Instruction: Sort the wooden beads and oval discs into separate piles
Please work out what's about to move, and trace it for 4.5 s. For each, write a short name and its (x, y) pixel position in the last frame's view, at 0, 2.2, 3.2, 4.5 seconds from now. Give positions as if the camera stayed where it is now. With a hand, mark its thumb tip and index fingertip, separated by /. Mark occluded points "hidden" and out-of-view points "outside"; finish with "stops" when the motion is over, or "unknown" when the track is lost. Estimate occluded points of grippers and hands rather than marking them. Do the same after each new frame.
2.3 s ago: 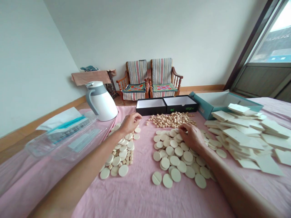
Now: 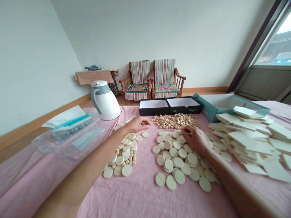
left hand: (150, 129)/(150, 127) (136, 122)/(133, 125) (128, 147)/(130, 146) (144, 165)/(143, 157)
right hand: (184, 132)/(183, 133) (184, 132)/(183, 133) (174, 128)/(173, 130) (147, 157)/(148, 152)

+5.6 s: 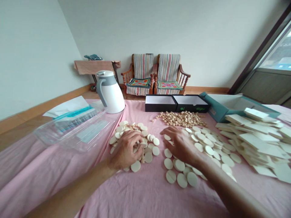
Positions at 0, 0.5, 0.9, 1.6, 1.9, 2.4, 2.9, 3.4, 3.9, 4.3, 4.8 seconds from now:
oval wooden disc: (156, 151) (156, 151) (156, 151) (174, 140) hidden hidden hidden hidden hidden hidden hidden
oval wooden disc: hidden hidden hidden (157, 151) (157, 151) (157, 151) (157, 151) (170, 141) hidden hidden hidden
oval wooden disc: hidden hidden hidden hidden hidden hidden (150, 139) (150, 139) (150, 139) (156, 136) hidden
left hand: (141, 145)/(143, 145) (138, 140)/(137, 140) (137, 140)/(138, 138) (141, 142)/(144, 138) stops
right hand: (167, 140)/(161, 137) (158, 145)/(156, 144) (160, 145)/(159, 145) (175, 141)/(172, 140) (184, 133)/(181, 131) (153, 139)/(153, 138) (173, 141)/(170, 137) (172, 143)/(169, 141) (158, 141)/(155, 134) (158, 138)/(156, 136) (166, 143)/(161, 140)

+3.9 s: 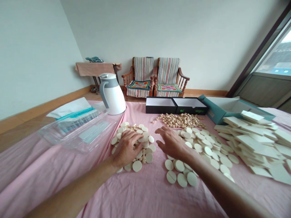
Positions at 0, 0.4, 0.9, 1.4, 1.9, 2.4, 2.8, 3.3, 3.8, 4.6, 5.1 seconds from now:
oval wooden disc: (151, 139) (157, 137) hidden hidden hidden hidden hidden hidden hidden hidden hidden
oval wooden disc: (152, 148) (152, 148) (152, 148) (162, 143) hidden hidden hidden hidden hidden hidden hidden
oval wooden disc: (149, 157) (149, 157) (149, 157) (149, 157) (149, 157) (167, 144) hidden hidden hidden hidden hidden
oval wooden disc: hidden (149, 152) (149, 152) (149, 152) (149, 152) (149, 152) (149, 152) (165, 143) hidden hidden hidden
oval wooden disc: hidden hidden hidden hidden hidden hidden hidden hidden hidden (147, 141) (163, 139)
left hand: (142, 142)/(145, 138) (142, 143)/(144, 139) (142, 143)/(144, 138) (141, 143)/(144, 138) (142, 143)/(145, 138) (142, 143)/(145, 138) (142, 143)/(145, 137) (142, 143)/(145, 137) (140, 141)/(144, 134) (134, 137)/(140, 136) (136, 139)/(141, 138)
right hand: (159, 141)/(156, 135) (159, 139)/(157, 136) (167, 143)/(162, 140) (167, 147)/(162, 144) (159, 154)/(153, 148) (170, 148)/(167, 147) (163, 147)/(160, 143) (167, 146)/(165, 143) (158, 145)/(152, 138) (155, 145)/(149, 139) (166, 144)/(162, 140)

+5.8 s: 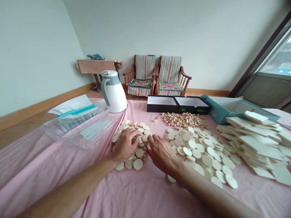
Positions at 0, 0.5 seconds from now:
right hand: (151, 148)/(149, 145) (181, 138)/(179, 136)

